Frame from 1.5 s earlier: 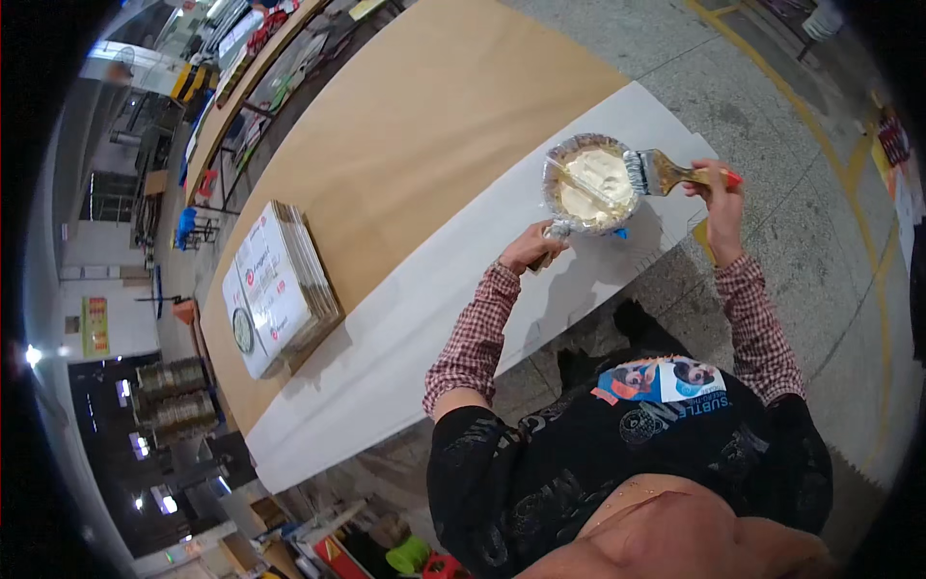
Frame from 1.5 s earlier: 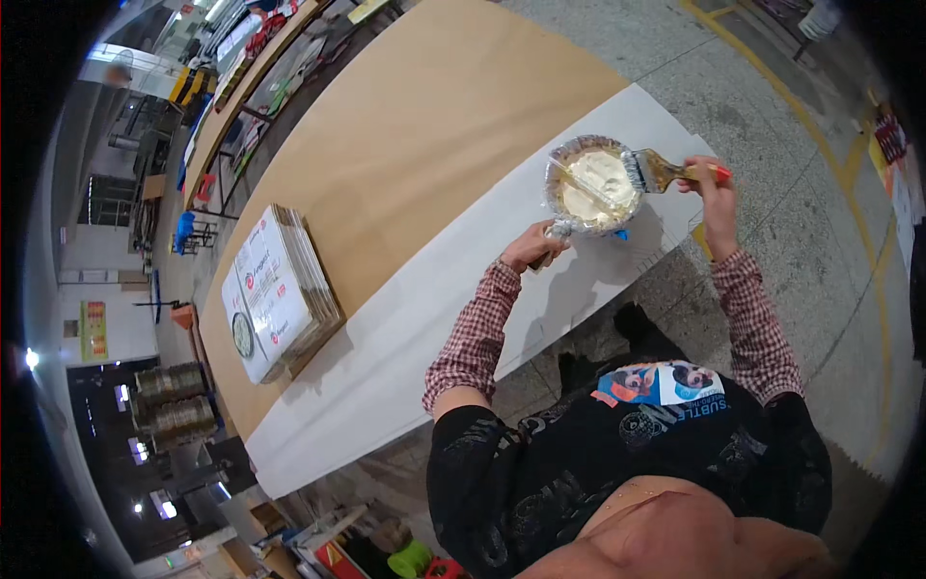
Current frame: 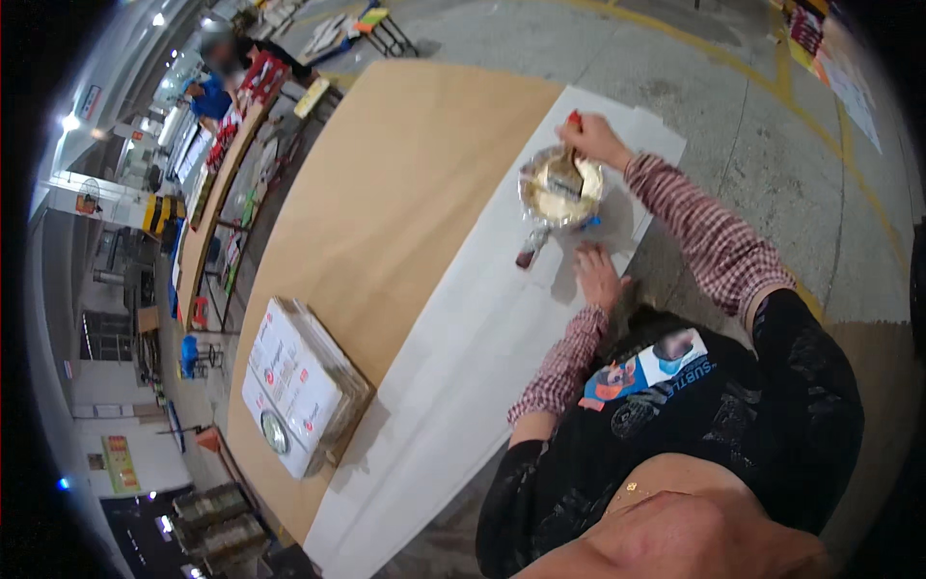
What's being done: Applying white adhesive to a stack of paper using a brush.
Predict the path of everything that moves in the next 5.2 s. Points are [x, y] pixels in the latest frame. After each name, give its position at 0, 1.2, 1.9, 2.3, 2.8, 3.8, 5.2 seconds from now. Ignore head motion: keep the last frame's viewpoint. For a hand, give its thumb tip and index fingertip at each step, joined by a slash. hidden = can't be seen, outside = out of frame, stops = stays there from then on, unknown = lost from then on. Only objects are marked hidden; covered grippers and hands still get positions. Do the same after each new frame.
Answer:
paintbrush with red-tipped yellow handle: [566, 168] [691, 248] [668, 253] [670, 254] [673, 243] [690, 221] [687, 305]
fanned stack of white paperboard sheets: [456, 347] [506, 313] [500, 324] [501, 324] [501, 324] [499, 333] [497, 345]
left hand: [630, 278]/[602, 243] [604, 284]/[596, 262] [598, 278]/[596, 262] [599, 278]/[598, 265] [600, 278]/[598, 263] [601, 277]/[597, 263] [622, 304]/[599, 271]
right hand: [562, 127]/[578, 136] [724, 249]/[706, 258] [677, 251]/[678, 255] [680, 252]/[683, 257] [683, 245]/[685, 245] [702, 223]/[701, 226] [703, 315]/[702, 319]

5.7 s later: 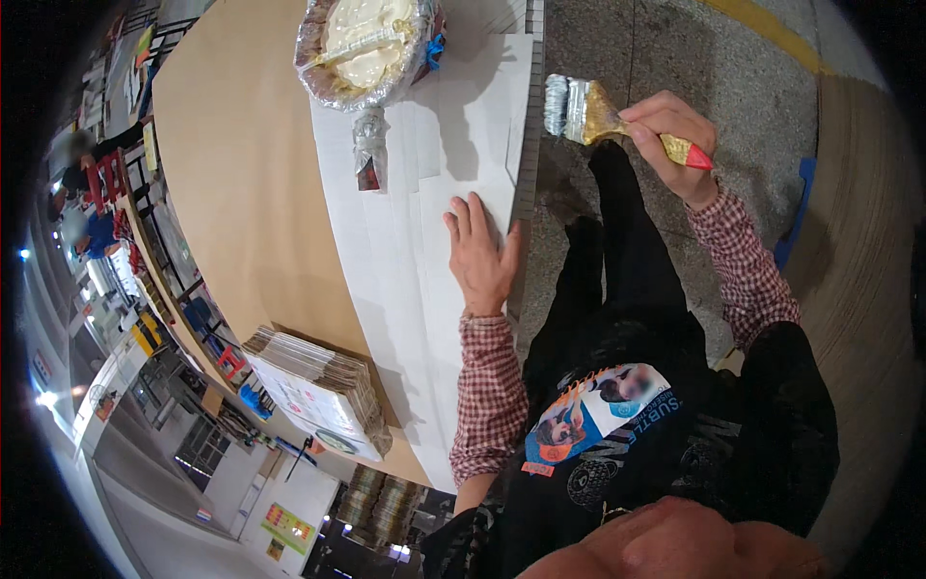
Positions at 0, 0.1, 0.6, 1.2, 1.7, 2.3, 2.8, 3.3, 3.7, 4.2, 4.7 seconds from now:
paintbrush with red-tipped yellow handle: [611, 119] [608, 109] [596, 124] [586, 201] [603, 211] [585, 212] [597, 250] [579, 234] [575, 260] [583, 303] [571, 292]
fanned stack of white paperboard sheets: [405, 289] [405, 288] [398, 285] [407, 304] [420, 310] [404, 308] [422, 323] [413, 330] [406, 328] [430, 345] [421, 343]
left hand: [516, 225]/[469, 194] [504, 225]/[469, 195] [495, 224]/[468, 193] [510, 213]/[473, 187] [525, 271]/[464, 248] [497, 281]/[462, 250] [527, 279]/[468, 263] [495, 314]/[458, 291] [494, 311]/[459, 288] [523, 310]/[464, 301] [495, 343]/[462, 317]
right hand: [638, 124]/[636, 125] [633, 118]/[632, 120] [614, 133]/[614, 134] [602, 206]/[604, 208] [621, 221]/[622, 221] [595, 230]/[598, 229] [616, 261]/[616, 262] [590, 253]/[592, 250] [583, 281]/[586, 278] [594, 314]/[594, 313] [582, 302]/[582, 301]

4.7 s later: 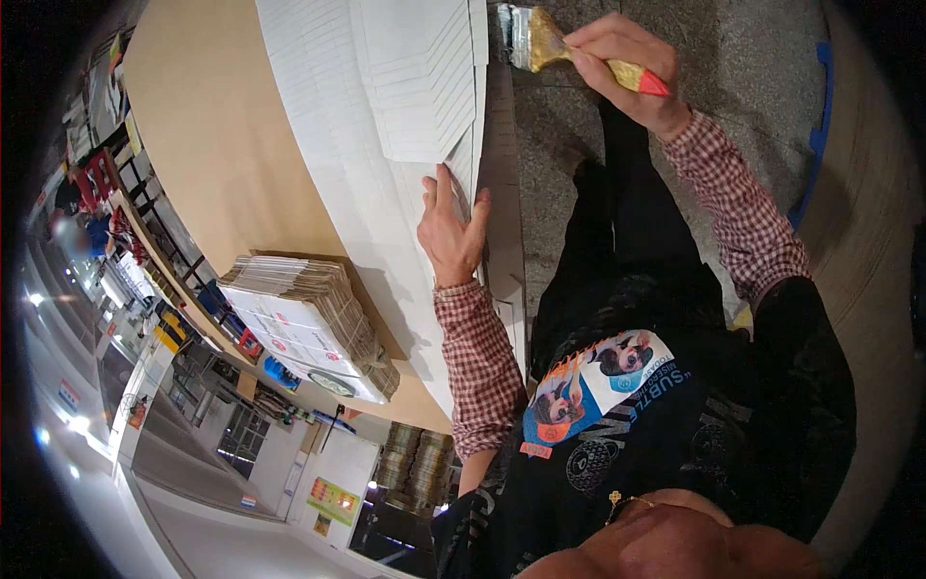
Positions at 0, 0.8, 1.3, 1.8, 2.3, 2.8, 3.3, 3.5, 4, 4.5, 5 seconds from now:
paintbrush with red-tipped yellow handle: [558, 46] [574, 154] [569, 151] [561, 177] [611, 171] hidden hidden hidden outside [536, 52] [633, 201]
fanned stack of white paperboard sheets: [388, 210] [395, 216] [400, 223] [399, 223] [398, 213] [398, 213] [398, 213] [398, 213] [398, 213] [392, 242] [396, 222]
left hand: [485, 193]/[437, 167] [501, 183]/[439, 160] [500, 231]/[442, 206] [489, 234]/[446, 205] [515, 219]/[454, 201] [535, 212]/[465, 202] unknown
right hand: [580, 59]/[580, 60] [589, 166]/[592, 166] [585, 165]/[587, 162] [571, 192]/[574, 189] [667, 176]/[651, 171] unknown

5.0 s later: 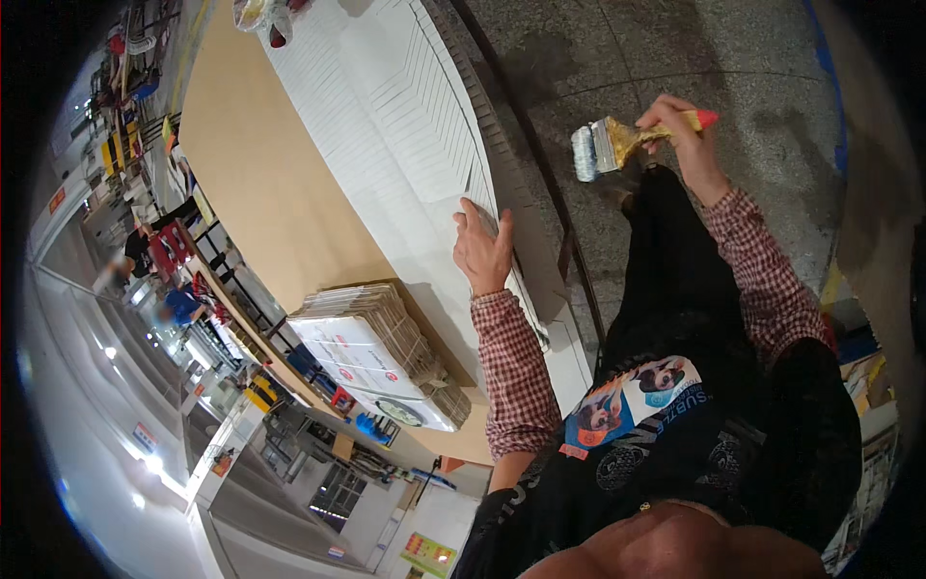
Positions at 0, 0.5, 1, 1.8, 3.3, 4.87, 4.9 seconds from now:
paintbrush with red-tipped yellow handle: [631, 140] [519, 91] [547, 137] [600, 152] [562, 185] [591, 243] [592, 241]
fanned stack of white paperboard sheets: [427, 224] [422, 223] [425, 225] [449, 239] [451, 249] [470, 258] [472, 257]
left hand: [507, 213]/[461, 199] [502, 221]/[464, 206] [506, 216]/[461, 201] [539, 239]/[485, 232] [536, 239]/[491, 226] [558, 262]/[504, 256] [563, 259]/[506, 256]
right hand: [662, 101]/[647, 117] [496, 90]/[495, 100] [526, 137]/[538, 142] [629, 137]/[616, 142] [574, 175]/[572, 173] [602, 236]/[599, 233] [607, 235]/[603, 232]

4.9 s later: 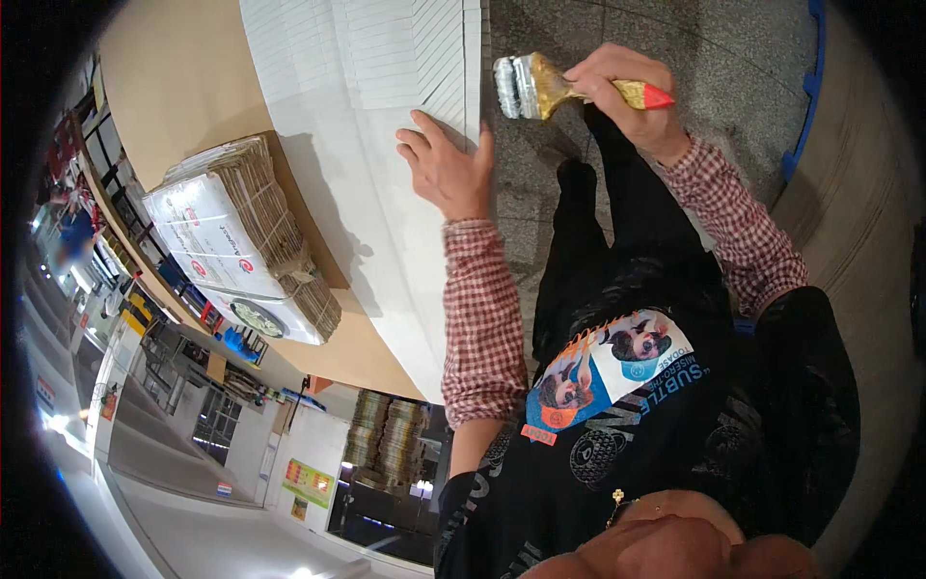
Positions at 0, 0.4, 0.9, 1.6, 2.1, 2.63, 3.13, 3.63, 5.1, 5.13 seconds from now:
paintbrush with red-tipped yellow handle: [560, 87] [579, 58] [546, 104] [548, 94] [562, 151] [551, 101] [537, 142] [531, 155] [534, 230] [537, 233]
fanned stack of white paperboard sheets: [372, 109] [375, 117] [361, 124] [367, 120] [370, 137] [369, 141] [367, 144] [367, 148] [380, 155] [377, 157]
left hand: [488, 130]/[417, 114] [480, 175]/[411, 155] [462, 179]/[414, 154] [471, 171]/[419, 146] [496, 167]/[419, 164] [466, 213]/[423, 189] [467, 212]/[425, 187] [473, 209]/[423, 186] [479, 228]/[427, 212] [481, 227]/[427, 211]
right hand: [584, 82]/[576, 81] [607, 55]/[593, 55] [569, 92]/[560, 90] [592, 101]/[576, 100] [598, 145]/[586, 147] [585, 70]/[576, 72] [560, 140]/[557, 138] [553, 149]/[547, 145] [550, 228]/[546, 222] [553, 232]/[548, 227]

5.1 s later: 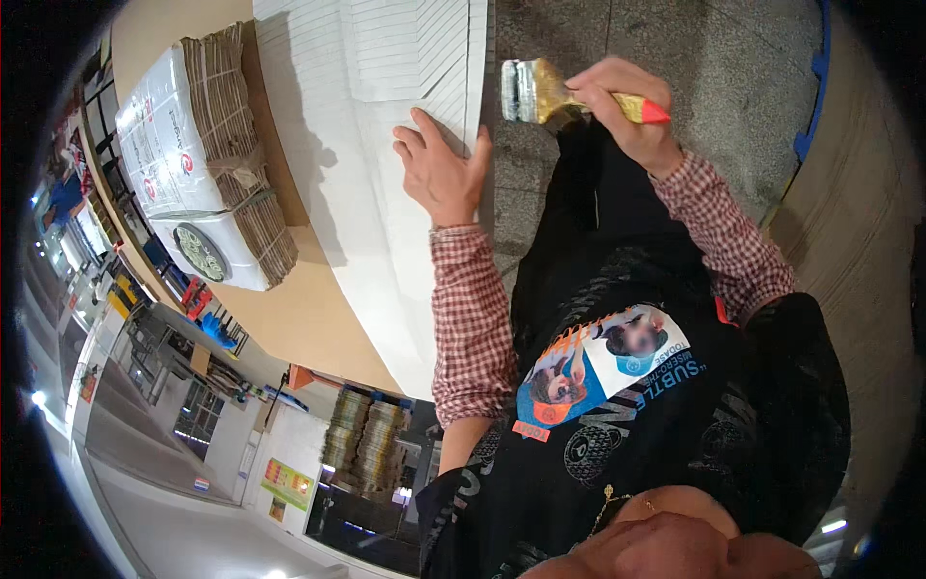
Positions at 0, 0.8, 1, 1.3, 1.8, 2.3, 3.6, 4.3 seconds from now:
paintbrush with red-tipped yellow handle: [563, 94] [549, 74] [551, 112] [546, 117] [565, 145] [537, 153] [570, 115] [532, 164]
fanned stack of white paperboard sheets: [362, 43] [355, 76] [356, 83] [360, 86] [371, 99] [364, 116] [374, 104] [375, 154]
left hand: [481, 133]/[414, 109] [455, 179]/[413, 152] [457, 180]/[413, 153] [463, 174]/[415, 147] [486, 198]/[417, 183] [460, 211]/[418, 182] [465, 231]/[426, 203] [467, 221]/[425, 194]
right hand: [587, 89]/[579, 89] [568, 79]/[558, 75] [574, 120]/[566, 118] [565, 124]/[557, 121] [590, 152]/[585, 148] [550, 164]/[546, 157] [642, 113]/[617, 112] [554, 164]/[548, 162]

